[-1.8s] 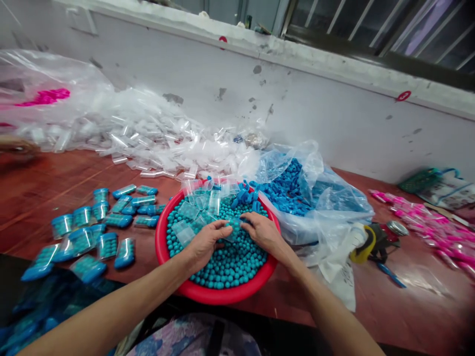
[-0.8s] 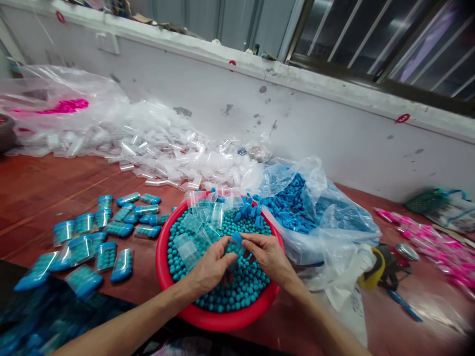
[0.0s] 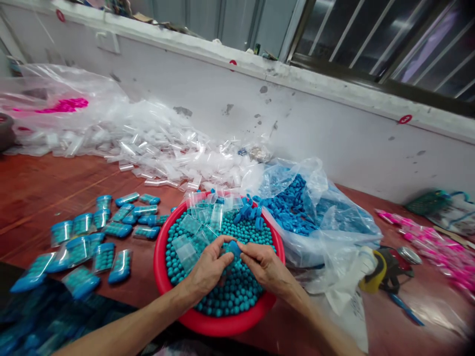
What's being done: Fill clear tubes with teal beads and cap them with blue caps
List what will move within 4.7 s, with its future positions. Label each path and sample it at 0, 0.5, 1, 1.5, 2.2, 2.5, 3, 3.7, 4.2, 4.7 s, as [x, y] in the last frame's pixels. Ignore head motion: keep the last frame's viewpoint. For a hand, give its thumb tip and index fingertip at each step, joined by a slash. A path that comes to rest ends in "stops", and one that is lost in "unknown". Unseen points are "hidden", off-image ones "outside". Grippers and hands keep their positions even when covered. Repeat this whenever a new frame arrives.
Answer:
clear plastic tube: [229, 258] [233, 256] [233, 269] [232, 266] [152, 258] [113, 253] stops
clear plastic tube: hidden hidden hidden hidden hidden [195, 242] [229, 259] [236, 256] [225, 258] [236, 250]
blue cap: [234, 248] [237, 248] [236, 251] [232, 250] [158, 247] [120, 245] stops
left hand: [238, 254]/[237, 245] [238, 255]/[238, 239] [241, 258]/[242, 248] [236, 254]/[237, 239] [141, 220]/[138, 202] [181, 235]/[184, 222] [227, 269]/[232, 264] [253, 253]/[250, 250] [235, 255]/[232, 257] [249, 249]/[245, 247]
right hand: [240, 257]/[234, 265] [244, 247]/[240, 231] [224, 279]/[233, 241] [220, 291]/[235, 233] [227, 256]/[223, 242] [206, 251]/[203, 234] [238, 259]/[237, 258] [256, 232]/[252, 222] [255, 246]/[244, 241] [251, 238]/[251, 236]

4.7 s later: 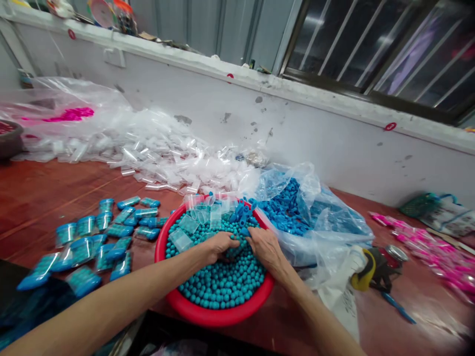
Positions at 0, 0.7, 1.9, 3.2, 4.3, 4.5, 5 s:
clear plastic tube: [233, 247] [228, 249] [229, 254] hidden [124, 246] stops
blue cap: [246, 233] [232, 236] [233, 244] hidden hidden hidden hidden
left hand: [245, 246]/[241, 245] [234, 239]/[231, 244] [237, 247]/[237, 239] [149, 211]/[147, 194] [247, 237]/[245, 239] [245, 239]/[239, 241] [233, 242]/[233, 245]
right hand: [248, 237]/[248, 235] [239, 239]/[231, 235] [245, 240]/[243, 223] [215, 252]/[215, 234] [249, 229]/[240, 225] [246, 231]/[244, 234] [241, 238]/[239, 242]

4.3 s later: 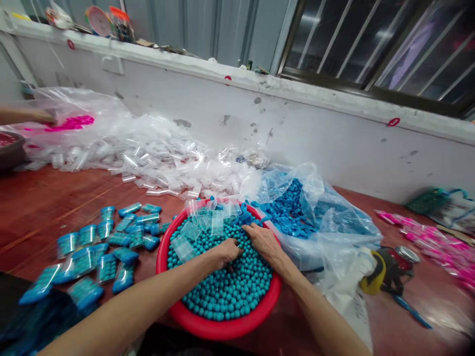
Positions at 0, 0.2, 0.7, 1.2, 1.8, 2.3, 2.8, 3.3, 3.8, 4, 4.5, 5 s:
blue cap: hidden [245, 227] [242, 236] [230, 239] [227, 247] [227, 250] [228, 250] [228, 252] [231, 248] [226, 247] [230, 251] [231, 247]
left hand: [250, 243]/[247, 244] [247, 246]/[242, 247] [235, 249]/[235, 252] [230, 249]/[228, 250] [229, 253]/[227, 239] [230, 255]/[230, 242] [230, 253]/[231, 245] [228, 263]/[235, 242] [234, 254]/[238, 237] [230, 252]/[231, 236] [233, 258]/[236, 247] [232, 253]/[233, 235]
right hand: [251, 233]/[242, 230] [248, 236]/[246, 239] [243, 244]/[242, 247] [238, 241]/[231, 236] [234, 250]/[226, 247] [235, 253]/[227, 251] [239, 254]/[234, 244] [230, 279]/[229, 239] [232, 268]/[233, 232] [226, 277]/[231, 236] [222, 282]/[229, 243] [226, 274]/[234, 241]

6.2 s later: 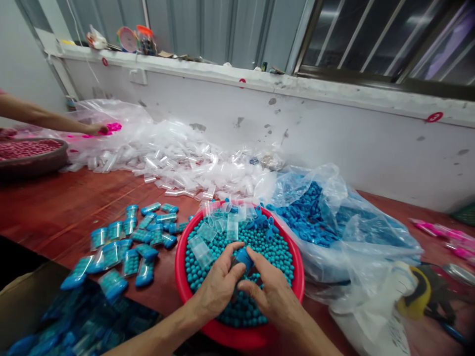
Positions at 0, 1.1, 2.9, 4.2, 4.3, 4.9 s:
clear plastic tube: [240, 269] [185, 239] hidden hidden hidden hidden
blue cap: [243, 257] [193, 228] hidden hidden hidden hidden
blue cap: hidden hidden hidden [258, 254] [251, 248] [245, 254]
left hand: [246, 263]/[246, 248] [194, 233]/[196, 220] [252, 264]/[257, 259] [244, 255]/[244, 249] [246, 250]/[244, 246] [246, 262]/[245, 241]
right hand: [244, 280]/[245, 251] [222, 272]/[225, 244] [258, 257]/[250, 253] [263, 258]/[252, 248] [257, 252]/[248, 242] [253, 258]/[242, 254]

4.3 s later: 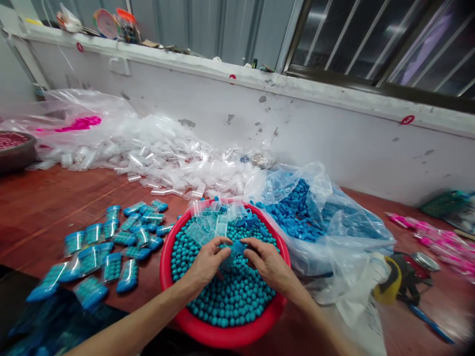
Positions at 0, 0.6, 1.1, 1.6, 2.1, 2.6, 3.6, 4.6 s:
clear plastic tube: [228, 257] [227, 263] [225, 265] [229, 262] [232, 265] [219, 267] hidden hidden
blue cap: [239, 247] [233, 253] [228, 255] [234, 252] [233, 251] [219, 253] hidden hidden
left hand: [234, 250]/[233, 245] [234, 261]/[234, 240] [232, 259]/[234, 249] [235, 259]/[234, 243] [237, 257]/[238, 243] [219, 257]/[224, 246] [216, 273]/[219, 268] [234, 258]/[231, 252]
right hand: [245, 251]/[237, 241] [241, 257]/[230, 254] [238, 266]/[227, 265] [242, 250]/[235, 246] [222, 280]/[229, 242] [216, 293]/[223, 244] [246, 261]/[243, 249] [244, 226]/[245, 216]

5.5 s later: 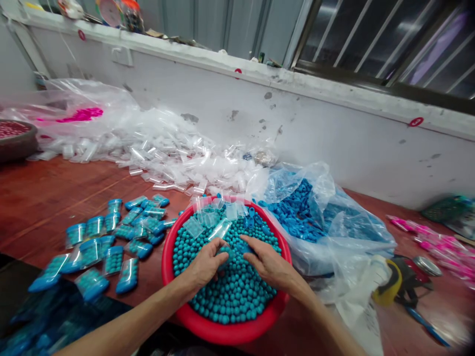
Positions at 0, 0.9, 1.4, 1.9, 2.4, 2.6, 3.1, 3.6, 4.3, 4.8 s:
clear plastic tube: [226, 257] [231, 253] [227, 256] [227, 259] [230, 268] [231, 270] [186, 257] [141, 244] stops
clear plastic tube: [220, 229] [220, 229] [220, 229] [220, 229] [220, 229] [220, 229] [220, 229] [225, 250] [210, 231] [209, 236]
blue cap: [247, 248] [239, 242] [232, 246] [230, 250] [232, 253] [232, 255] [191, 246] [150, 237] stops
left hand: [232, 255]/[231, 251] [234, 253]/[232, 235] [233, 252]/[233, 240] [233, 254]/[234, 244] [234, 257]/[236, 250] [235, 258]/[238, 255] [158, 233]/[157, 215] [218, 256]/[222, 255] [212, 236]/[212, 227] [204, 237]/[206, 228]
right hand: [244, 255]/[236, 239] [244, 246]/[235, 239] [236, 254]/[226, 254] [241, 244]/[239, 233] [219, 285]/[228, 246] [216, 289]/[229, 249] [233, 231]/[221, 221] [232, 256]/[230, 254] [259, 269]/[259, 273] [228, 270]/[227, 259]

